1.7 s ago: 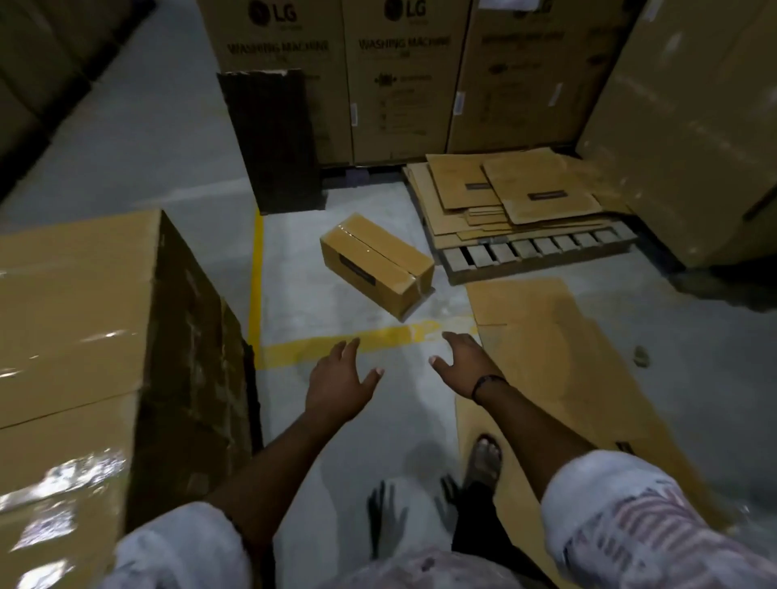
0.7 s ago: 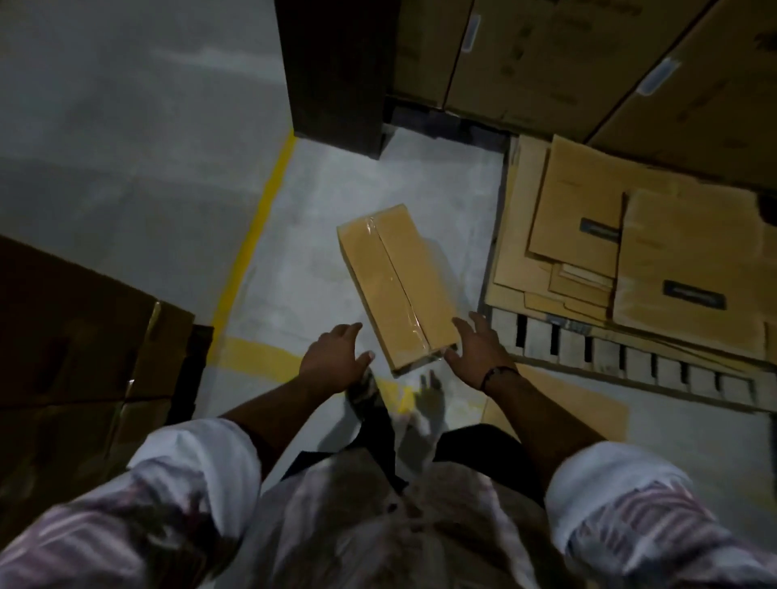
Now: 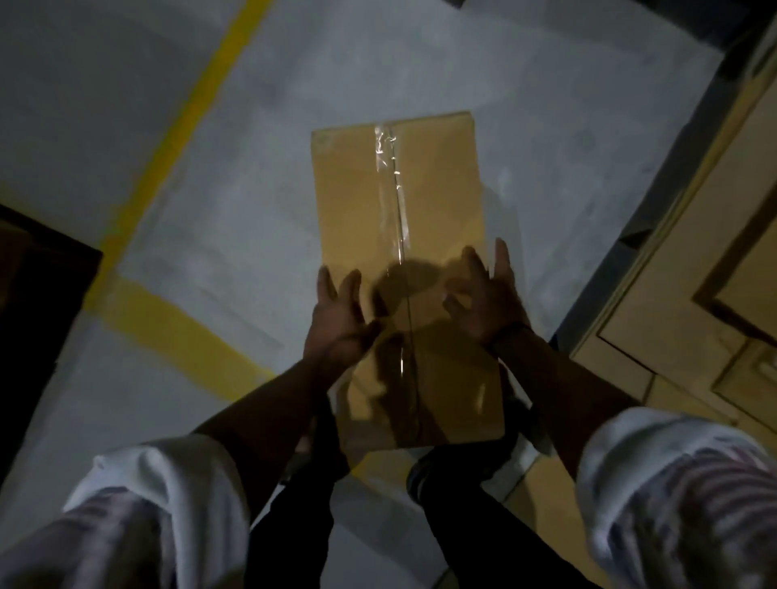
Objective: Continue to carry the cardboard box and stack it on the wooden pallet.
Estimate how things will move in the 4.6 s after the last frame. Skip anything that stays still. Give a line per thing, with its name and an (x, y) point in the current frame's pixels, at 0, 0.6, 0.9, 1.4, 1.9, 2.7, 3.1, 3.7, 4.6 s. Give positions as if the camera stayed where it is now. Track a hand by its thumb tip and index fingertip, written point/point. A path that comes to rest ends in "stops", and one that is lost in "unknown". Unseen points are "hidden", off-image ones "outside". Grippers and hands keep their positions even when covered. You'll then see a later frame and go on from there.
taped brown cardboard box: (404, 279) (245, 412) hidden hidden hidden hidden hidden hidden hidden

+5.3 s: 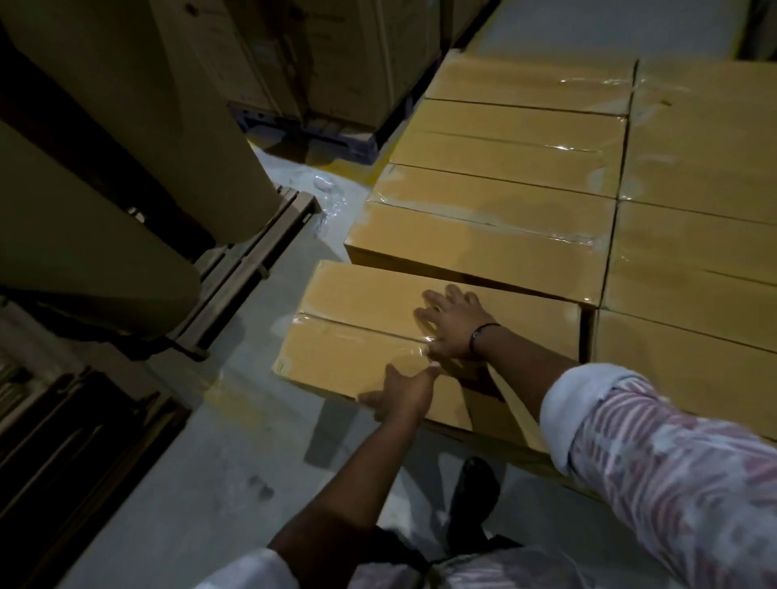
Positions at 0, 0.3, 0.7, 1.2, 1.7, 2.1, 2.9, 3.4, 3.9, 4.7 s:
taped brown cardboard box: (419, 346) (426, 345) (419, 344) (404, 349) (415, 347) (420, 346) (428, 335) stops
left hand: (439, 359)/(388, 362) (398, 368)/(356, 332) (357, 397)/(330, 326) (376, 428)/(375, 347) (395, 410)/(388, 347) (395, 408)/(390, 348) (354, 388)/(356, 336) (343, 384)/(338, 320) stops
right hand: (427, 352)/(419, 313) (422, 397)/(435, 348) (421, 422)/(455, 376) (390, 369)/(414, 328) (393, 345)/(399, 301) (397, 338)/(404, 279) (429, 380)/(457, 346) (513, 446)/(558, 410) (527, 447)/(570, 410) (555, 462)/(571, 416)

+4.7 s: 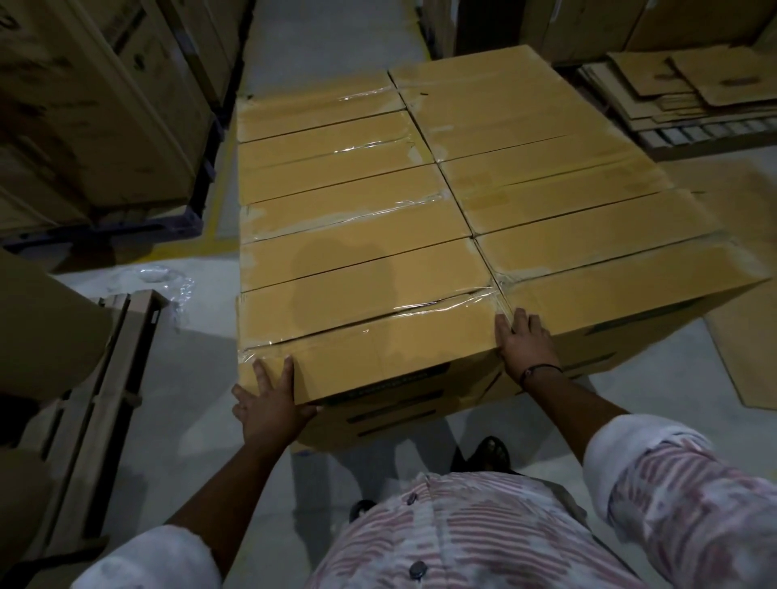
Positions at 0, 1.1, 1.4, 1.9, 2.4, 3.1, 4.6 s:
left hand: (323, 407)/(287, 357) (342, 402)/(322, 336) (332, 408)/(314, 340) (326, 407)/(290, 347) (349, 394)/(300, 337) (321, 379)/(267, 342) (380, 385)/(380, 345)
right hand: (515, 350)/(504, 312) (391, 387)/(376, 325) (427, 377)/(420, 313) (472, 364)/(480, 296) (403, 357)/(421, 308) (458, 321)/(479, 286) (526, 373)/(532, 335)

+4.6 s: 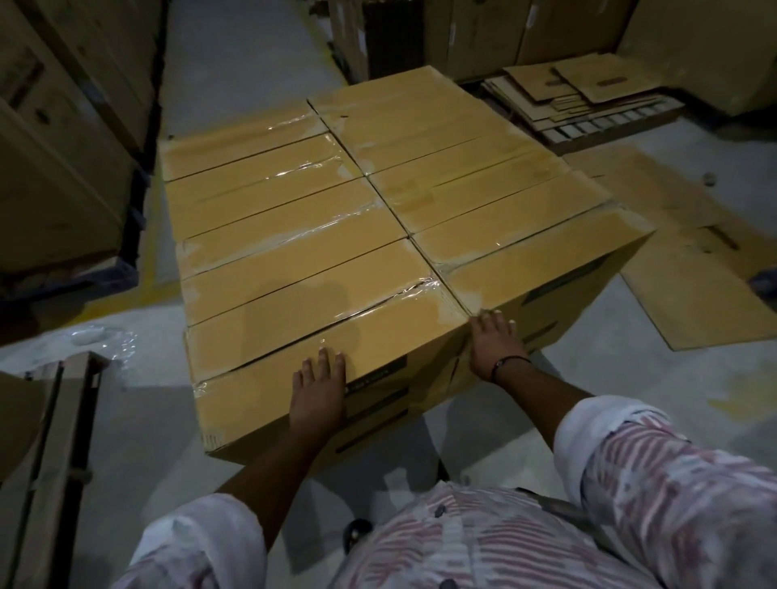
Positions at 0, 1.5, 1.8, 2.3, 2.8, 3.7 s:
left hand: (344, 388)/(337, 350) (541, 262)/(528, 235) (568, 246)/(555, 221) (603, 223)/(578, 205) (640, 192)/(594, 182) (569, 146)/(540, 146)
right hand: (475, 348)/(474, 313) (565, 262)/(562, 240) (588, 238)/(590, 222) (596, 213)/(582, 206) (639, 193)/(617, 190) (589, 114)/(567, 111)

